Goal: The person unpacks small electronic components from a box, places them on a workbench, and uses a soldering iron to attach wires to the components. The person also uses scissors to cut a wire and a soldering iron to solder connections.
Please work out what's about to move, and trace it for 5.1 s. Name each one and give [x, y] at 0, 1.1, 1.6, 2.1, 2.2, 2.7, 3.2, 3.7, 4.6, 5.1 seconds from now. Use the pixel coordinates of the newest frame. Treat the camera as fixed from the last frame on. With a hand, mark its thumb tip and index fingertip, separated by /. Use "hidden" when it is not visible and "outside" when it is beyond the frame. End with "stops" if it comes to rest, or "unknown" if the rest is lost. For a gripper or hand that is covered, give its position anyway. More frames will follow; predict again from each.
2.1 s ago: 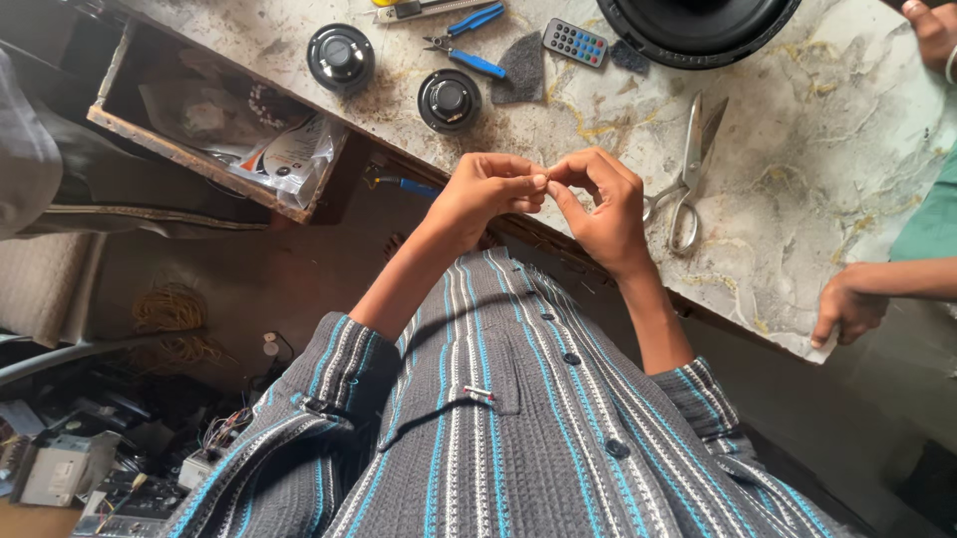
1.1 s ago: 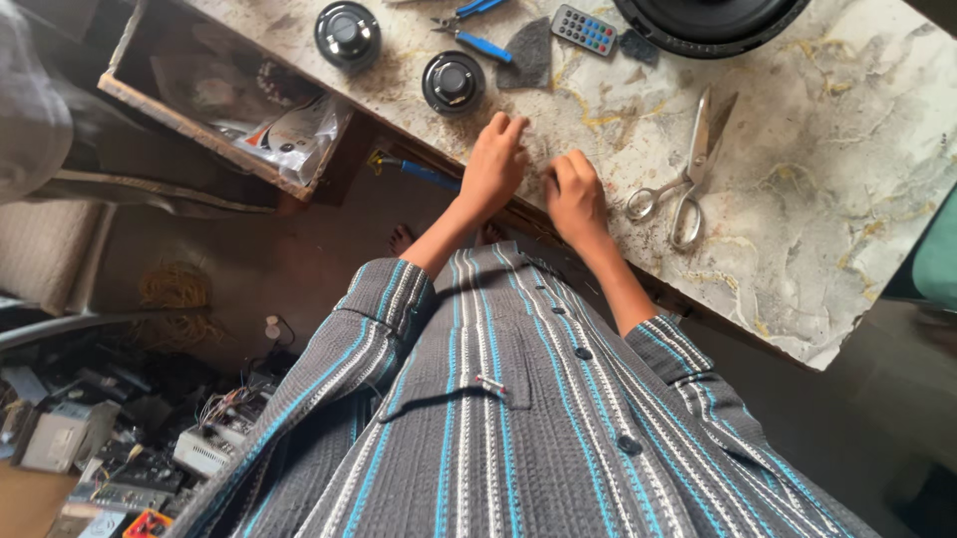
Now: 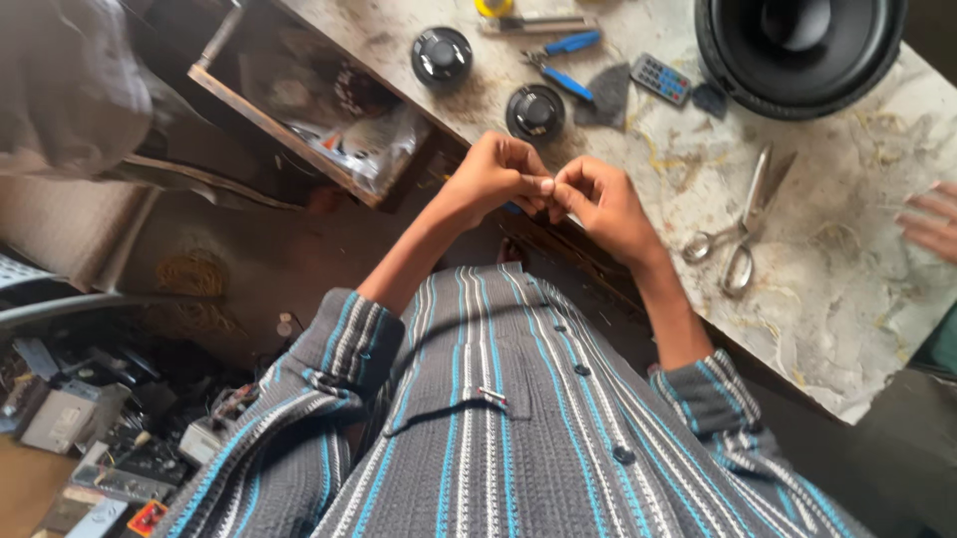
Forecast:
round yellow flux tin: hidden outside [621, 6] [594, 55] [622, 68] [660, 89] [682, 164] stops
tiny orange capacitor: hidden [609, 191] [609, 191] [609, 191] [609, 191] [609, 191] [638, 168] [723, 149] [632, 155] [586, 158]
tiny orange capacitor: [552, 185] [506, 157] [525, 140] hidden hidden hidden [600, 143] [666, 171] [649, 183] hidden
left hand: [552, 185]/[546, 188] [503, 152]/[501, 150] [517, 126]/[518, 126] [590, 37]/[585, 27] [618, 42]/[613, 34] [653, 77]/[647, 69] [608, 146]/[600, 139] [662, 172]/[656, 168] [652, 182]/[641, 188] [399, 171]/[402, 175]
right hand: [553, 191]/[554, 192] [514, 157]/[509, 162] [595, 28]/outside [547, 93]/outside [563, 93]/outside [623, 115]/[739, 37] [640, 180]/[641, 165] [734, 145]/[733, 137] [683, 149]/[686, 145] [567, 148]/[567, 149]

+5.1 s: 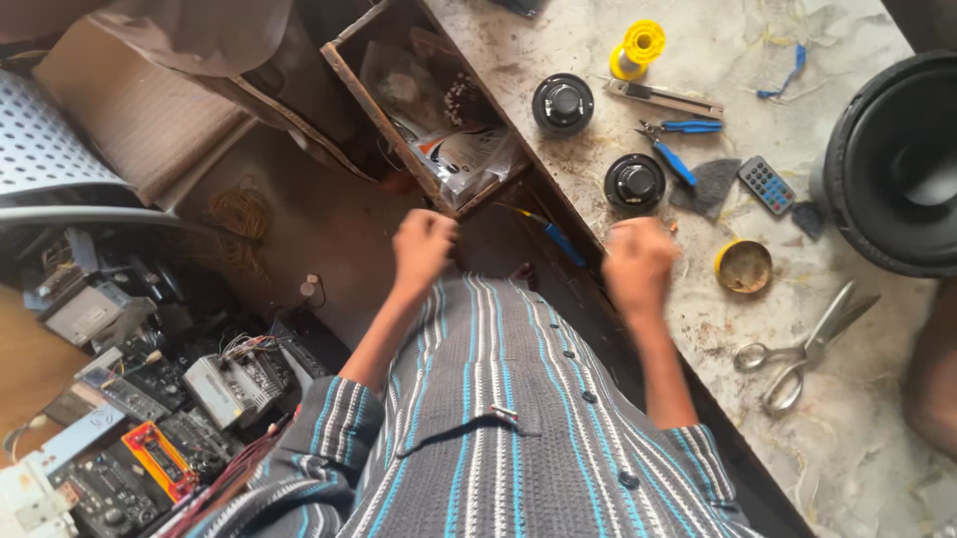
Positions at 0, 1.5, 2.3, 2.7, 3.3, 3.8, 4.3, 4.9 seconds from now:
blue soldering iron with yellow cord: [559, 239] [564, 238] [674, 320] [766, 324] [764, 348] [771, 369] [763, 378] [745, 364]
small round black tweeter: [634, 182] [634, 182] [634, 182] [601, 204] [573, 257] [602, 270] [602, 270] [613, 271]
left hand: [447, 221]/[448, 225] [508, 211]/[522, 193] [551, 213]/[547, 206] [627, 197]/[635, 185] [586, 240]/[584, 232] [657, 200]/[655, 193] [621, 238]/[624, 241] [604, 254]/[607, 250]
right hand: [621, 230]/[620, 230] [558, 235]/[564, 222] [685, 328]/[678, 301] [787, 337]/[774, 316] [787, 361]/[774, 339] [809, 388]/[780, 366] [821, 397]/[770, 378] [807, 371]/[754, 360]

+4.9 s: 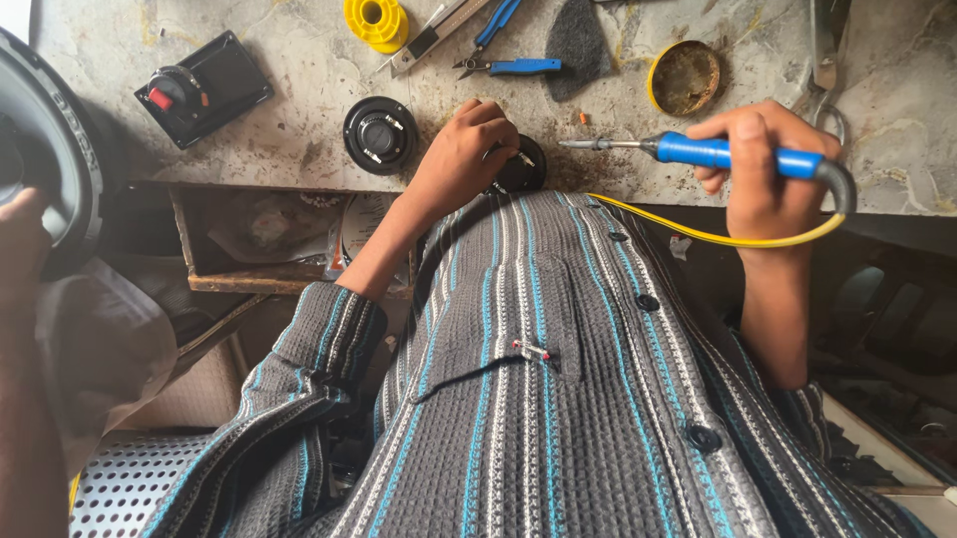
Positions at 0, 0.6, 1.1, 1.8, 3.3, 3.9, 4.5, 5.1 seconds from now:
blue soldering iron with yellow cord: [703, 152] [646, 129] [626, 128] [600, 143] [651, 133] [697, 133] [785, 151] [801, 146]
small round black tweeter: [517, 164] [515, 169] [515, 169] [513, 168] [520, 166] [519, 165] [600, 142] [570, 195]
left hand: [510, 152]/[509, 146] [510, 157]/[509, 151] [511, 155]/[511, 149] [513, 151]/[512, 150] [502, 158]/[510, 156] [492, 175]/[506, 158] [595, 159]/[607, 112] [552, 102]/[557, 98]
right hand: [750, 114]/[703, 142] [649, 87]/[627, 119] [627, 89]/[613, 119] [576, 121]/[588, 141] [652, 93]/[643, 125] [722, 98]/[689, 124] [837, 132]/[789, 143] [863, 135]/[809, 141]

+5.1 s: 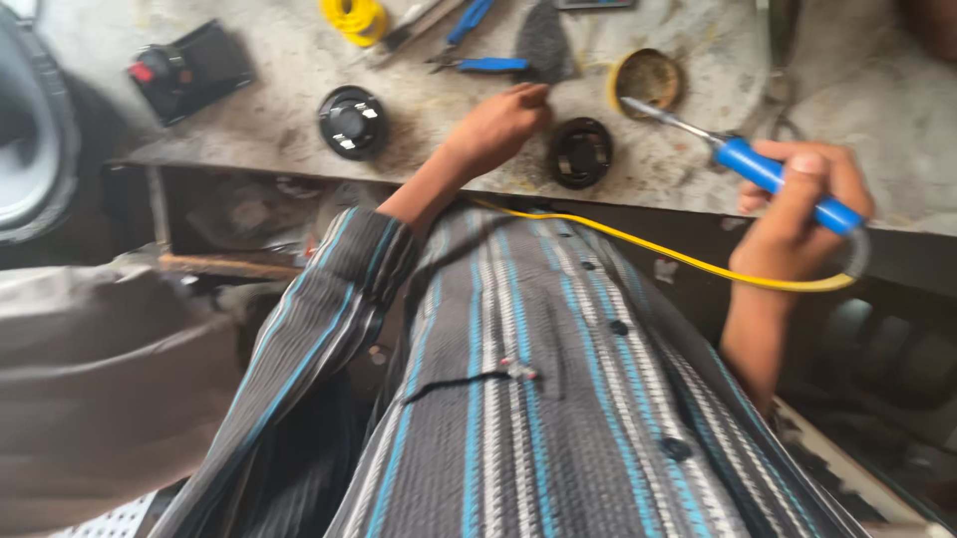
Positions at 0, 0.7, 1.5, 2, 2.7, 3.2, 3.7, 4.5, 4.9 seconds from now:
blue soldering iron with yellow cord: [760, 169] [599, 154] [561, 149] [535, 147] [521, 149] [520, 148] [518, 146] [511, 145] [496, 164]
small round black tweeter: [353, 123] [370, 172] [425, 204] [420, 206] [412, 207] [419, 205] stops
left hand: [531, 123]/[535, 120] [370, 144]/[365, 140] [441, 181]/[438, 176] [442, 190]/[438, 180] [442, 181]/[429, 153] [446, 178]/[432, 148] [447, 175]/[438, 146] stops
right hand: [813, 160]/[767, 164] [621, 128]/[597, 142] [563, 116]/[552, 135] [530, 114]/[525, 135] [512, 118]/[517, 142] [509, 117]/[514, 140] [507, 114]/[518, 142] [498, 116]/[509, 142] [474, 144]/[491, 158]

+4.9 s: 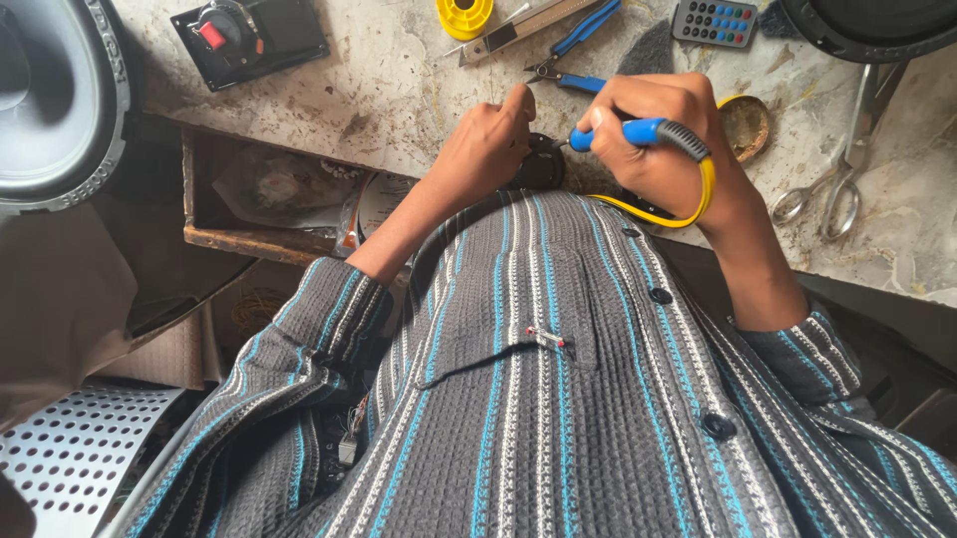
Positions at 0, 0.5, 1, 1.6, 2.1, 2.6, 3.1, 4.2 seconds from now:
blue soldering iron with yellow cord: [610, 138] [626, 125] [627, 123] [622, 119] [624, 115] [621, 102] [632, 104] [626, 115]
right hand: [597, 112]/[604, 131] [634, 92]/[628, 118] [632, 88]/[628, 118] [622, 92]/[618, 115] [607, 96]/[611, 116] [593, 76]/[610, 101] [627, 70]/[621, 103] [622, 88]/[617, 114]

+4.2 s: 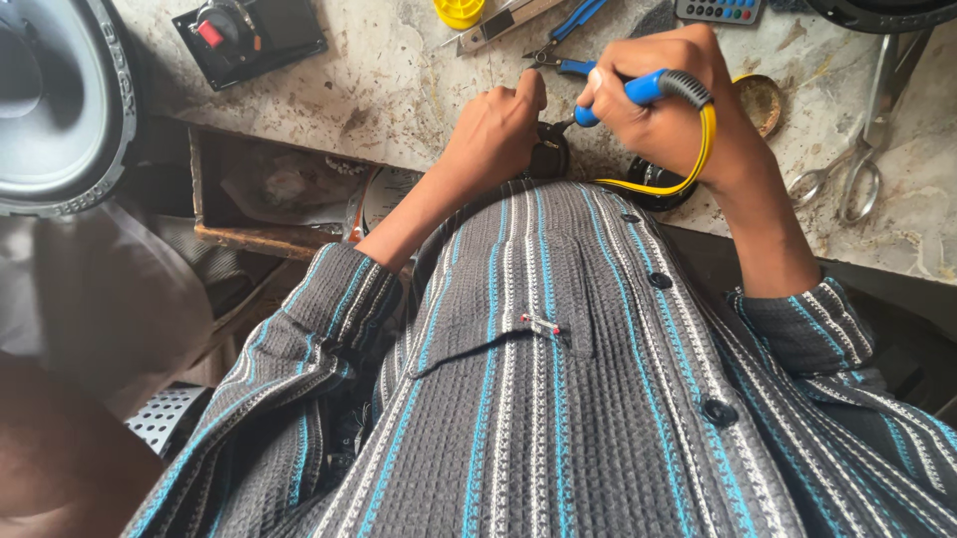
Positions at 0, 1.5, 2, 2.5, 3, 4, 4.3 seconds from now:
blue soldering iron with yellow cord: [610, 102] [624, 111] [622, 109] [616, 110] [622, 106] [655, 98] [664, 103]
right hand: [602, 74]/[603, 101] [621, 85]/[619, 112] [617, 80]/[615, 110] [610, 76]/[609, 109] [615, 74]/[617, 105] [662, 57]/[646, 89] [670, 62]/[653, 95]

